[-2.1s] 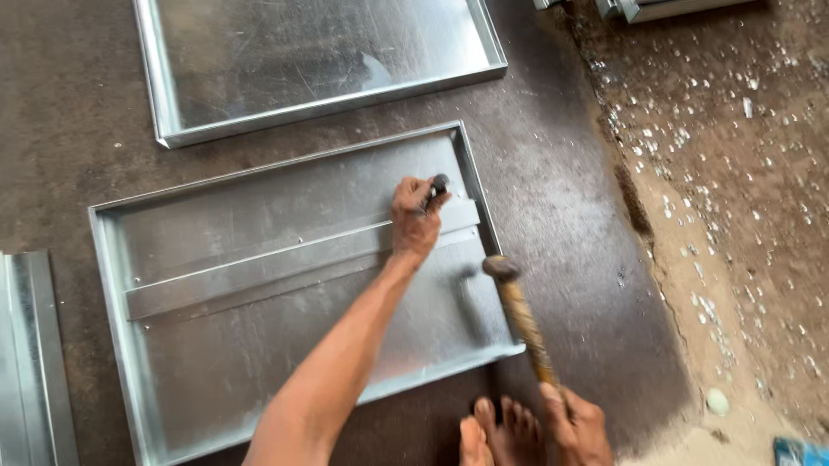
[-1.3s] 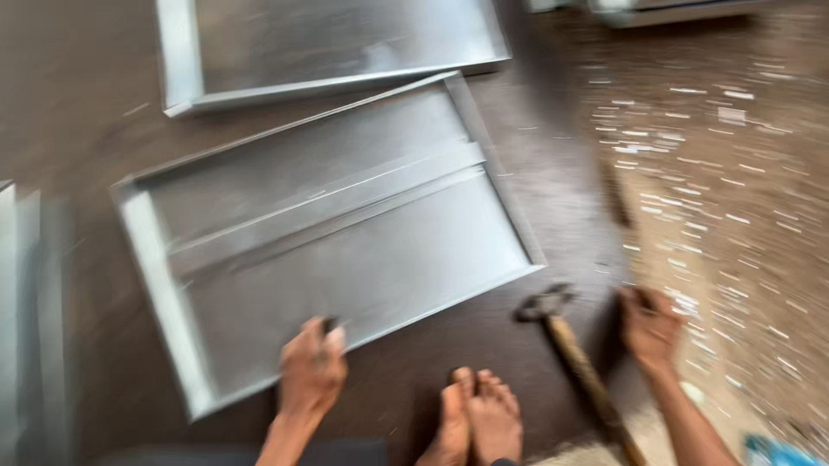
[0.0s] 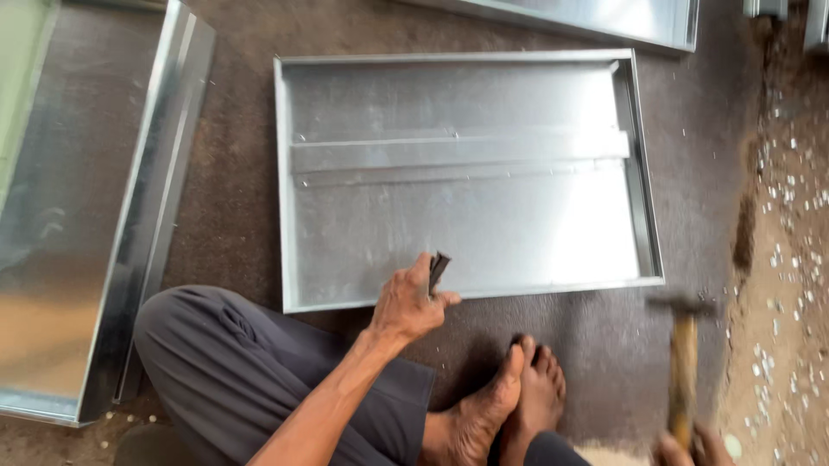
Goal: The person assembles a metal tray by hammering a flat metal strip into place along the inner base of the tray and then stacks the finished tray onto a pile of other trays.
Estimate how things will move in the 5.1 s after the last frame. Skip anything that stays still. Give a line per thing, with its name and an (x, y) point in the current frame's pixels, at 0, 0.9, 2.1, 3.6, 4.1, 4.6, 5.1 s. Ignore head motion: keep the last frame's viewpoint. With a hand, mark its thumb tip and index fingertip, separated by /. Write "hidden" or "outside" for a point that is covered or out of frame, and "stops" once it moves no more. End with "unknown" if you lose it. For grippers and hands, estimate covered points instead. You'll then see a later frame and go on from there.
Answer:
metal tray with riveted strip: (464, 179) (455, 186) (455, 186) (211, 258) outside (2, 270) outside
wooden-handled hammer: (683, 362) (552, 212) (507, 235) hidden hidden hidden hidden
dark steel punch: (437, 271) (458, 160) (404, 88) outside stops
left hand: (456, 295)/(428, 279) (458, 168)/(460, 154) (423, 100)/(414, 87) (101, 394)/(122, 352) outside (150, 234)/(116, 235) (136, 229)/(104, 223)
right hand: (666, 427)/(682, 410) (564, 289)/(558, 320) (531, 275)/(526, 306) (464, 257)/(527, 235) (421, 296)/(412, 269) unknown

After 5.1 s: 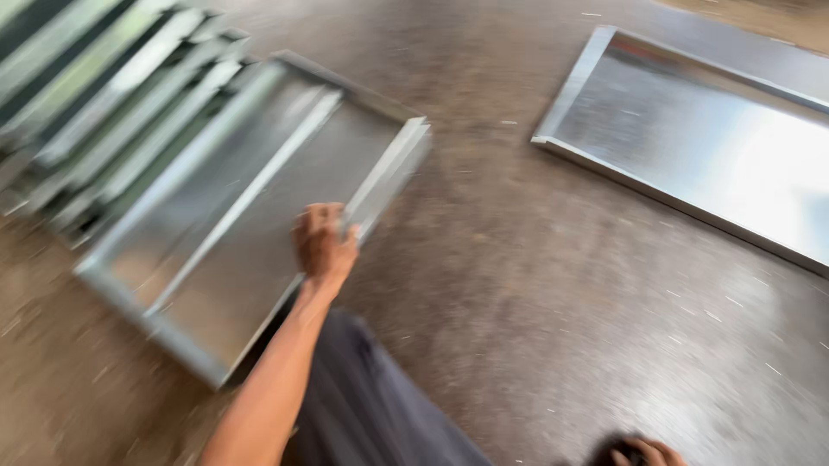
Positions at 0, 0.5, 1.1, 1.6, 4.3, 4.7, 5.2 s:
metal tray with riveted strip: (253, 214) (429, 155) stops
scratched shiny metal tray: (706, 142) (742, 122) (651, 249) (642, 244) (585, 260) (650, 273) (650, 273)
flat ridged metal strip: outside outside outside outside (573, 269) (588, 296) (599, 299)
left hand: (356, 228)/(342, 216) (675, 215)/(691, 176) (621, 326)/(611, 316) (735, 298)/(708, 298) (555, 355)/(546, 343) (485, 236)/(499, 204) (453, 225)/(470, 203)
right hand: (617, 444)/(635, 434) outside outside outside (736, 411)/(769, 399) (719, 431)/(750, 400) (729, 395)/(737, 373)

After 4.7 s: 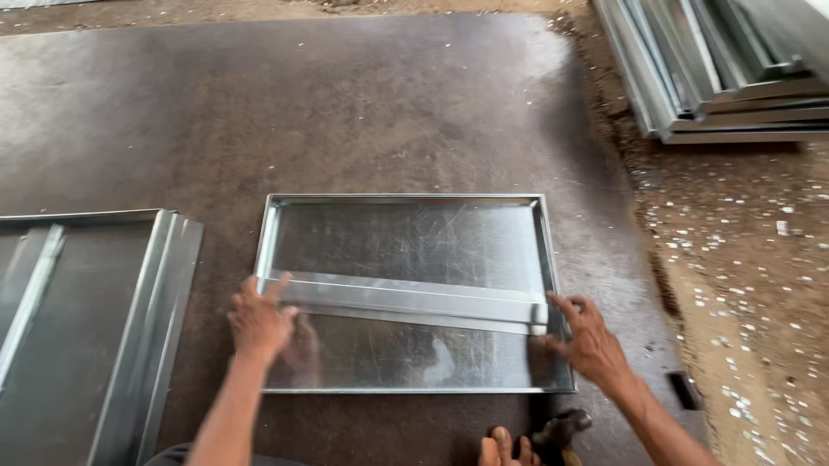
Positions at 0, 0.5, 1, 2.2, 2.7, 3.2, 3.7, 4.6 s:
scratched shiny metal tray: (412, 293) (412, 293) (412, 293) (412, 293) (426, 269) (418, 275) stops
flat ridged metal strip: (408, 302) (418, 298) (390, 295) (383, 308) (419, 292) stops
wooden-handled hammer: (563, 438) (563, 438) (563, 438) (563, 438) (563, 438) (563, 438) (602, 444) (591, 283)
dark steel punch: (683, 390) (683, 390) (683, 390) (683, 390) (683, 390) (754, 328) (590, 316) (542, 204)
left hand: (295, 312)/(289, 277) (267, 317)/(269, 288) (259, 325)/(258, 295) (253, 325)/(250, 296) (275, 326)/(270, 296) (362, 295)/(356, 289) (582, 341)/(590, 347) (535, 248)/(533, 233)
right hand: (546, 339)/(552, 300) (540, 305)/(538, 282) (544, 304)/(544, 279) (559, 271)/(556, 265) (567, 278)/(573, 284) (745, 349)/(772, 347) (583, 455)/(589, 431) (617, 349)/(615, 375)

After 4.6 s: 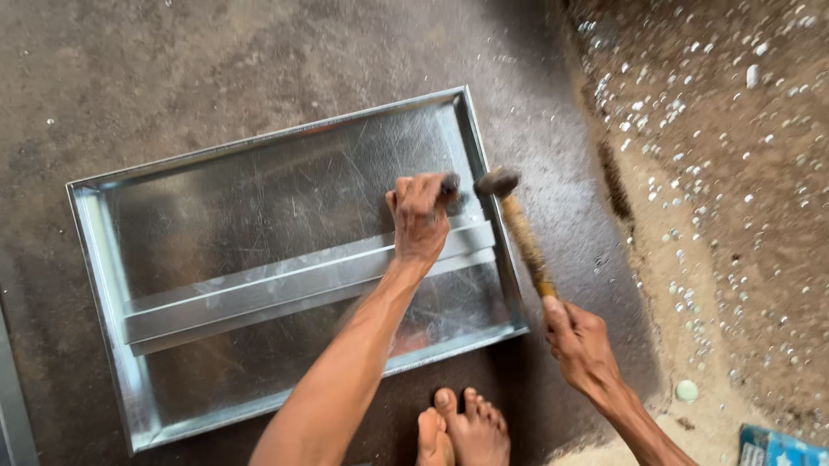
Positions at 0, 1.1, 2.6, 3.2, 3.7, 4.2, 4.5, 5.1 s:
scratched shiny metal tray: (295, 269) (295, 269) (324, 270) (312, 261) stops
flat ridged metal strip: (311, 285) (311, 285) (332, 277) (326, 279) stops
wooden-handled hammer: (523, 242) (585, 337) (586, 377) (594, 382) (556, 304) (566, 331) (572, 349) (587, 392)
dark steel punch: (447, 188) (400, 194) (128, 356) (351, 248) (508, 212) (520, 241) (476, 194) (368, 307)
left hand: (454, 193)/(450, 174) (408, 184)/(401, 187) (168, 358)/(148, 325) (361, 262)/(366, 243) (503, 219)/(513, 206) (506, 245)/(523, 237) (483, 201)/(479, 186) (397, 329)/(374, 301)
right hand: (554, 308)/(552, 331) (606, 399)/(604, 389) (530, 263)/(538, 263) (617, 434)/(643, 414) (562, 363)/(565, 383) (445, 412)/(461, 388) (447, 415)/(455, 389) (570, 425)/(574, 409)

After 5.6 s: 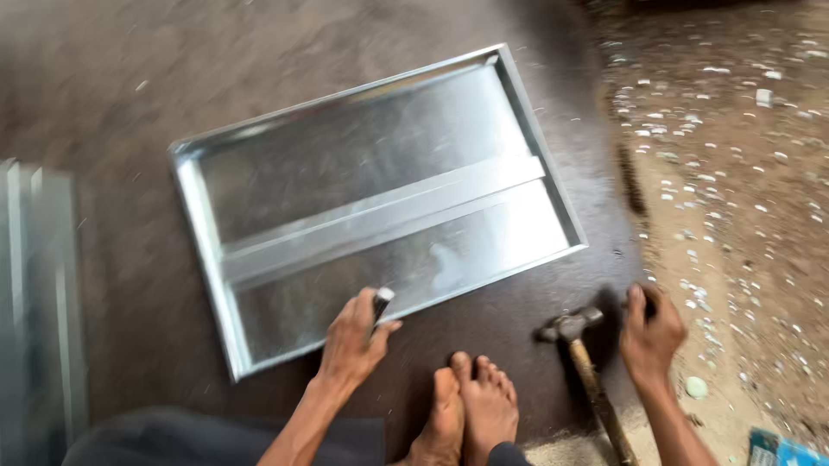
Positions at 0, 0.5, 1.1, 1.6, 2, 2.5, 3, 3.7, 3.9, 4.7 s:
scratched shiny metal tray: (376, 210) (380, 191) (365, 193) (360, 194) (360, 194) (360, 194) (360, 194) (385, 244) (493, 294) (291, 256)
wooden-handled hammer: (587, 378) (587, 378) (569, 321) (454, 257) (656, 297) (649, 289) (634, 283) (554, 337) stops
dark steel punch: (380, 304) (362, 237) (391, 283) (345, 223) (413, 211) (356, 165) (356, 161) (490, 252) outside (193, 408)
left hand: (395, 323)/(377, 298) (401, 272)/(371, 254) (409, 300)/(391, 286) (360, 221)/(363, 223) (401, 221)/(420, 197) (360, 163)/(355, 146) (362, 163)/(353, 148) (531, 302)/(494, 245) (472, 187)/(386, 108) (166, 369)/(196, 357)
right hand: (634, 292)/(635, 294) (436, 277)/(435, 255) (595, 385)/(601, 375) (495, 312)/(506, 332) (647, 315)/(606, 313) (588, 315)/(561, 303) (542, 316)/(532, 325) (486, 334)/(502, 301) (489, 286)/(497, 254) (349, 349)/(331, 332)

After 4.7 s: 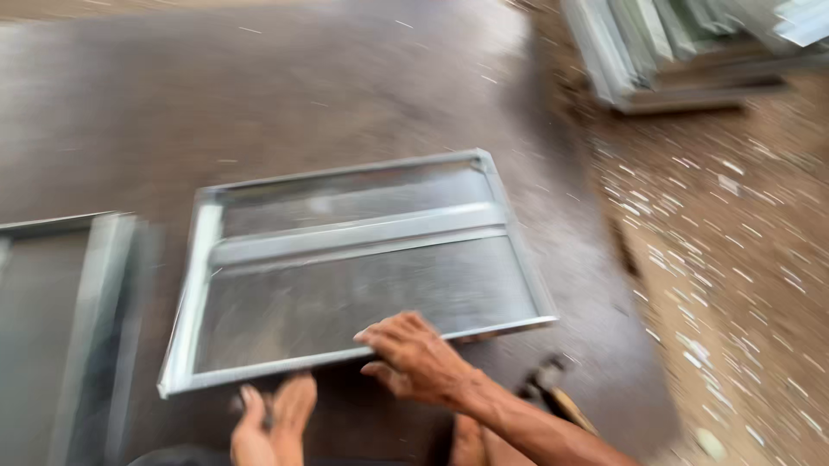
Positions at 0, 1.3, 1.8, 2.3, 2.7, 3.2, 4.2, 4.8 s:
scratched shiny metal tray: (356, 269) (346, 260) (362, 255) (373, 250) (373, 245) (373, 245) (373, 245) (356, 261)
wooden-handled hammer: (560, 399) (560, 399) (560, 399) (560, 399) (601, 408) (530, 245) (558, 265) (600, 344)
dark steel punch: (253, 408) (375, 349) (381, 356) (395, 338) (472, 193) (473, 202) (465, 200) (503, 328)
small dark metal block: hidden (518, 237) hidden hidden hidden hidden hidden (585, 253)
left hand: (238, 370)/(260, 364) (413, 372)/(377, 350) (411, 374)/(382, 347) (431, 369)/(400, 332) (477, 197)/(470, 185) (479, 207)/(477, 196) (463, 200)/(457, 195) (514, 342)/(497, 328)
right hand: (388, 357)/(376, 340) (525, 232)/(517, 230) (490, 241)/(499, 254) (520, 254)/(525, 253) (631, 443)/(653, 431) (551, 290)/(559, 314) (567, 312)/(571, 337) (571, 247)/(578, 241)

